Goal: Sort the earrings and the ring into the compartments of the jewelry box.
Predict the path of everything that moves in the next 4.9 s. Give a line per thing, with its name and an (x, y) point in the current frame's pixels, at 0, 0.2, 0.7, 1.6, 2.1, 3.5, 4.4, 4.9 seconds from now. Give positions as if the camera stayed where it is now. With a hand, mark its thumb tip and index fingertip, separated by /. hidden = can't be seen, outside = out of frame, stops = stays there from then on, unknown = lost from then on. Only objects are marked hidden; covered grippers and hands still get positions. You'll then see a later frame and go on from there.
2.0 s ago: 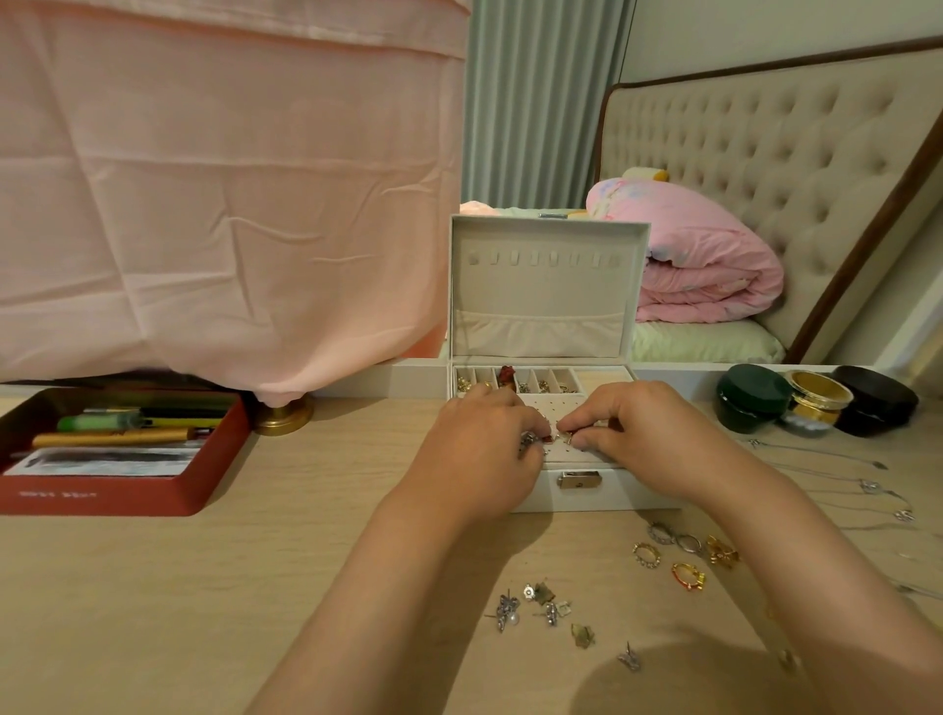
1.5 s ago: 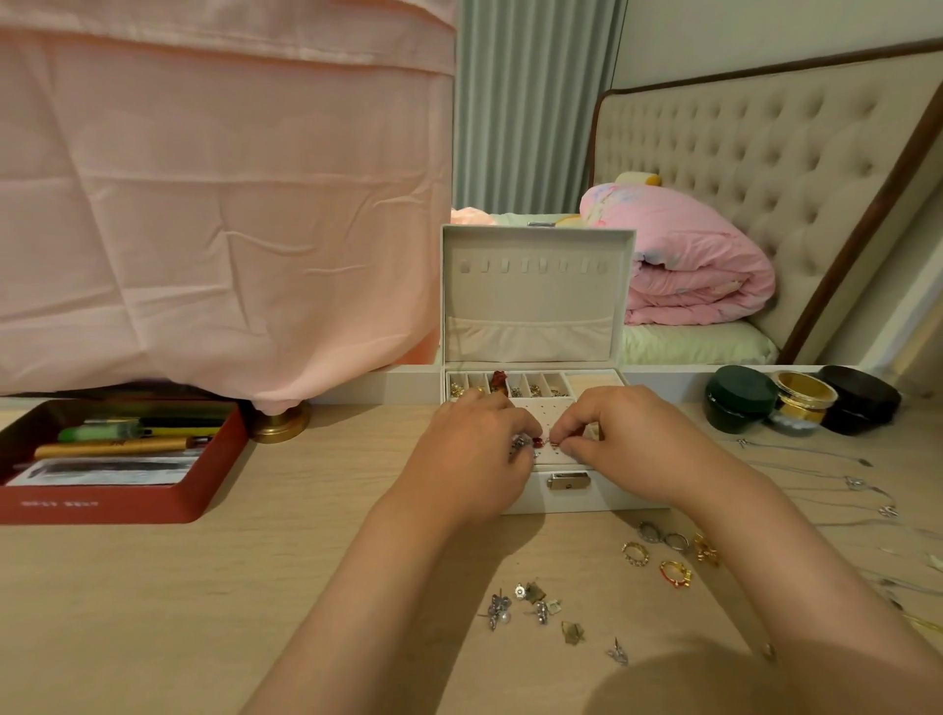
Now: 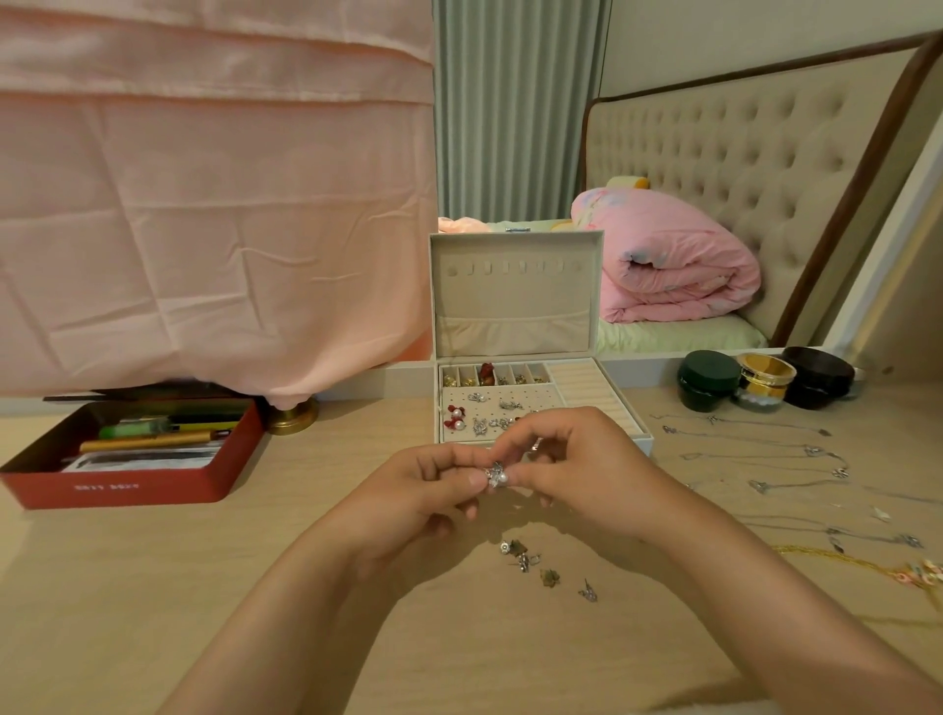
silver pearl earring: (497, 475) (499, 469) (496, 463) (505, 431) (521, 369) (512, 395) stops
silver pearl earring: (447, 528) (447, 528) (447, 528) (447, 528) (447, 528) (447, 528) (432, 527) (443, 434)
left hand: (487, 480)/(502, 468) (486, 475)/(502, 461) (490, 468)/(504, 454) (497, 430)/(502, 434) (467, 376)/(483, 377) (439, 499)/(442, 504) (436, 529)/(452, 518) (444, 439)/(458, 435)
right hand: (501, 476)/(491, 461) (498, 473)/(497, 457) (501, 462)/(487, 452) (509, 427)/(500, 415) (521, 374)/(519, 362) (446, 534)/(446, 513) (446, 531)/(446, 531) (464, 429)/(455, 441)

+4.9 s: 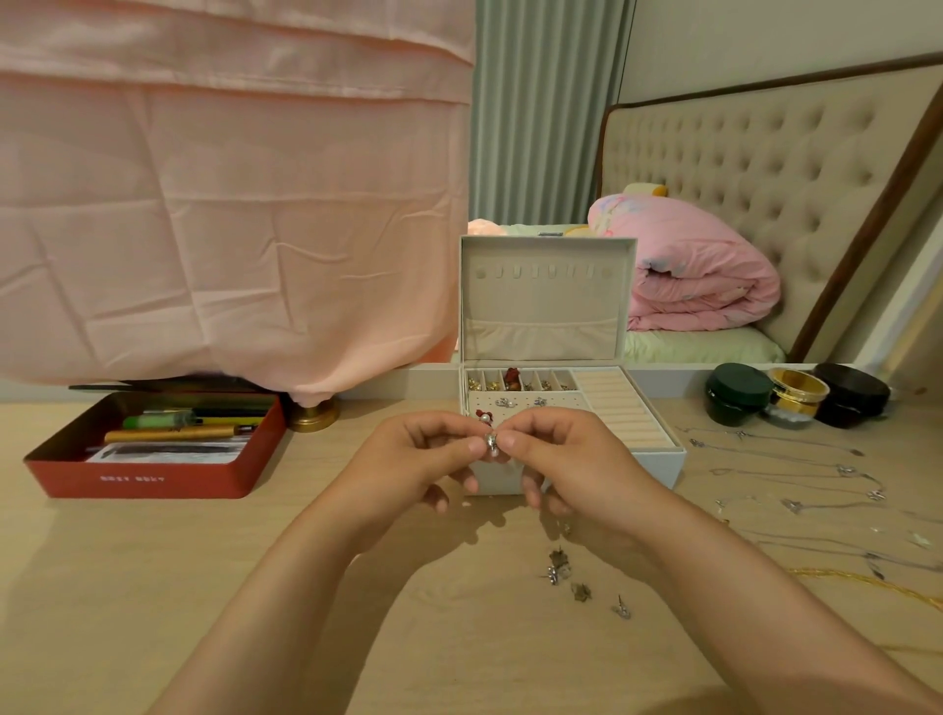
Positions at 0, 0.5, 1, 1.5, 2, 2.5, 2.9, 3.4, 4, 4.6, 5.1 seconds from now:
silver pearl earring: (491, 442) (499, 419) (541, 373) (512, 397) (517, 400) (523, 402) stops
small pearl stud earring: (566, 528) (566, 528) (566, 528) (566, 528) (566, 528) (566, 528) (550, 514) (566, 449) (588, 416) (573, 406) (568, 416)
left hand: (479, 445)/(492, 442) (502, 426)/(497, 429) (505, 386)/(517, 378) (504, 403)/(514, 391) (504, 405)/(512, 390) (553, 448)/(552, 446) (540, 504)/(548, 501) (562, 458)/(568, 462) (560, 422)/(571, 426) (549, 415)/(562, 405) (550, 416)/(560, 409)
right hand: (499, 436)/(490, 448) (496, 425)/(501, 403) (532, 378)/(532, 367) (514, 390)/(507, 387) (522, 382)/(511, 384) (571, 509)/(548, 498) (561, 526)/(544, 518) (573, 452)/(568, 440) (592, 413)/(588, 407) (574, 399)/(565, 393) (572, 406)/(561, 398)

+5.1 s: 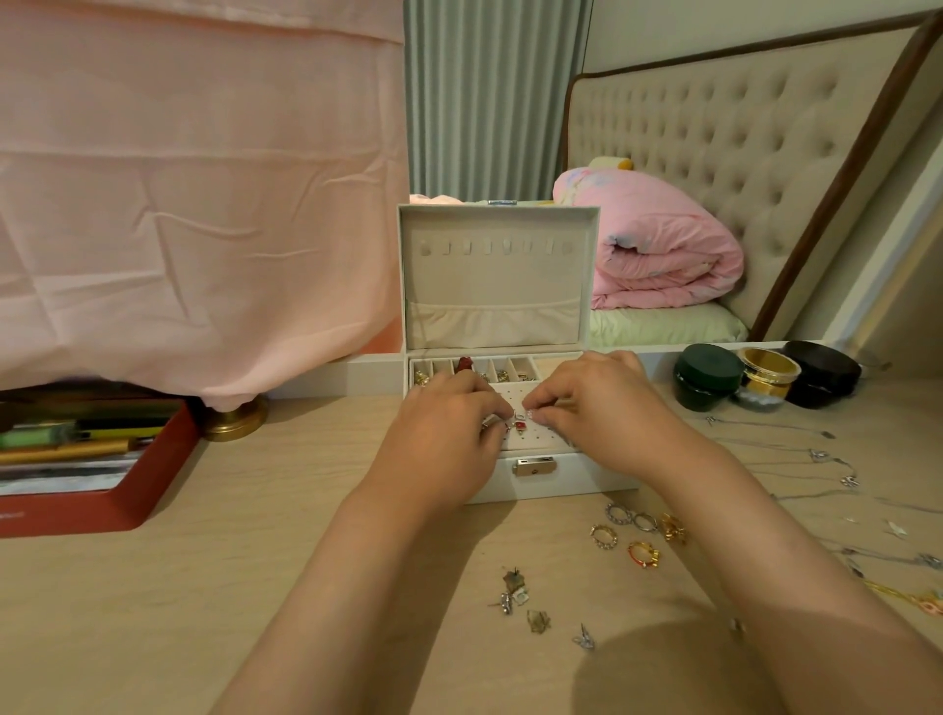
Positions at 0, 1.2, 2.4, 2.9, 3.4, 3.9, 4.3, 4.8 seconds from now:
small silver stud earring: (584, 638) hidden (523, 480) (513, 478) (541, 378) (506, 383) (509, 387) (513, 394)
left hand: (504, 414)/(516, 405) (523, 554)/(536, 551) (513, 491)/(524, 479) (510, 487)/(512, 492) (494, 387)/(507, 385) (496, 401)/(501, 386) (496, 402)/(501, 387) (509, 405)/(507, 392)
right hand: (529, 401)/(517, 392) (561, 610)/(569, 624) (524, 484)/(512, 466) (521, 480)/(504, 463) (545, 382)/(537, 365) (517, 391)/(504, 381) (515, 386)/(498, 377) (525, 431)/(517, 430)

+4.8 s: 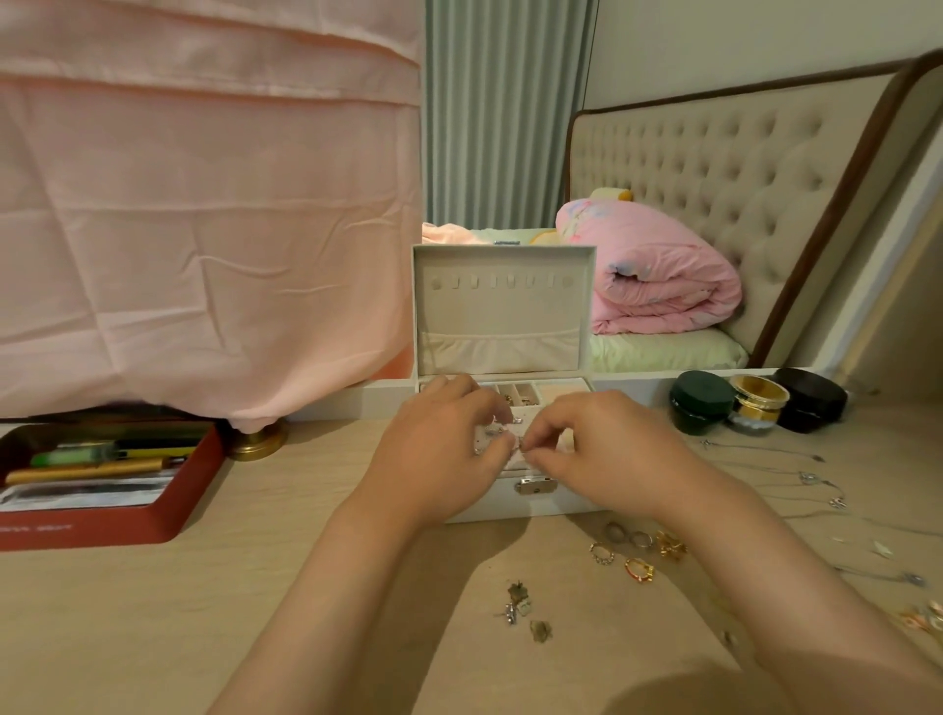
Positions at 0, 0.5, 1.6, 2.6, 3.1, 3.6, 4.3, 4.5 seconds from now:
gold flower earring: (517, 591) hidden (517, 471) (549, 428) (537, 405) (533, 414) (542, 426) (542, 426)
left hand: (513, 428)/(512, 416) (492, 555)/(494, 549) (496, 467)/(508, 474) (508, 449)/(516, 436) (527, 427)/(523, 404) (523, 434)/(520, 412) (517, 456)/(521, 454) (501, 522)/(502, 522)
right hand: (528, 452)/(521, 451) (515, 587)/(494, 584) (528, 473)/(516, 468) (550, 436)/(550, 424) (539, 405)/(533, 396) (537, 409)/(527, 405) (536, 473)/(526, 476) (528, 579)/(509, 565)

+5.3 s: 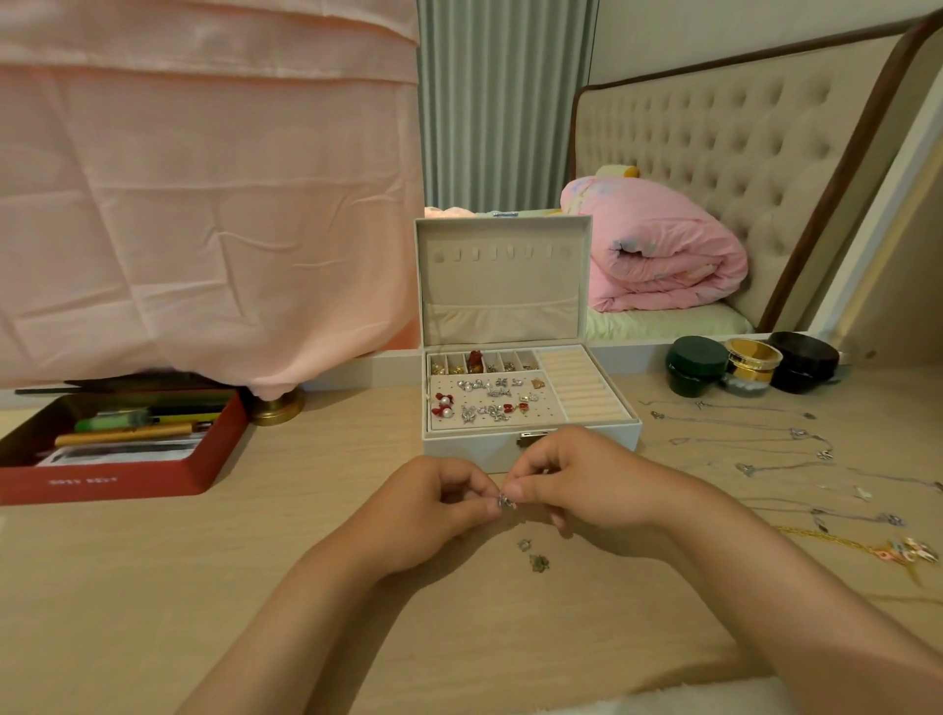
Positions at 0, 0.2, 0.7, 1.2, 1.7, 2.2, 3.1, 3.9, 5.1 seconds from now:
silver bow earring: (505, 503) (504, 491) (500, 466) (518, 404) (478, 409) (479, 410) stops
gold flower earring: (539, 563) (539, 563) (539, 563) (539, 563) (539, 563) (539, 563) (539, 563) hidden (499, 457)
left hand: (501, 505)/(502, 509) (497, 499)/(498, 508) (495, 469)/(501, 484) (476, 402)/(488, 407) (467, 409)/(477, 399) (466, 410)/(474, 401) (472, 413)/(484, 401) (496, 525)/(508, 515) (492, 461)/(495, 455)
right hand: (504, 488)/(504, 503) (516, 477)/(500, 475) (500, 481)/(492, 463) (517, 414)/(511, 402) (480, 402)/(473, 399) (479, 404)/(475, 402) (502, 392)/(486, 399) (530, 561)/(521, 555) (503, 457)/(497, 445)

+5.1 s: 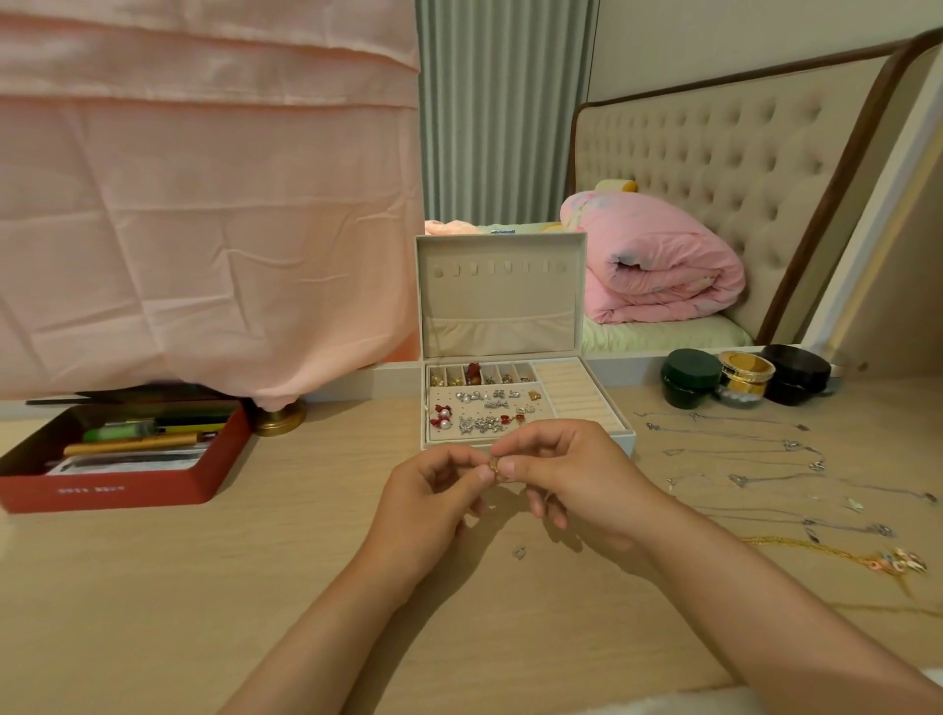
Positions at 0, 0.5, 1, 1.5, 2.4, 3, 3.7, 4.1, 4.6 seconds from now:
gold flower earring: (495, 467) (509, 441) (539, 398) stops
small square stud earring: (520, 553) (520, 553) (520, 553) (520, 553) (520, 553) (497, 482) (498, 458) stops
left hand: (488, 470)/(491, 465) (503, 446)/(507, 451) (526, 406)/(524, 387) (522, 409)/(523, 397) (486, 514)/(495, 502) (495, 495)/(498, 474) (484, 462)/(495, 437) (492, 468)/(500, 445) (486, 468)/(493, 456)
right hand: (498, 467)/(492, 455) (511, 442)/(500, 431) (539, 388)/(533, 383) (537, 391)/(529, 382) (523, 556)/(505, 544) (498, 482)/(489, 493) (496, 453)/(483, 469) stops

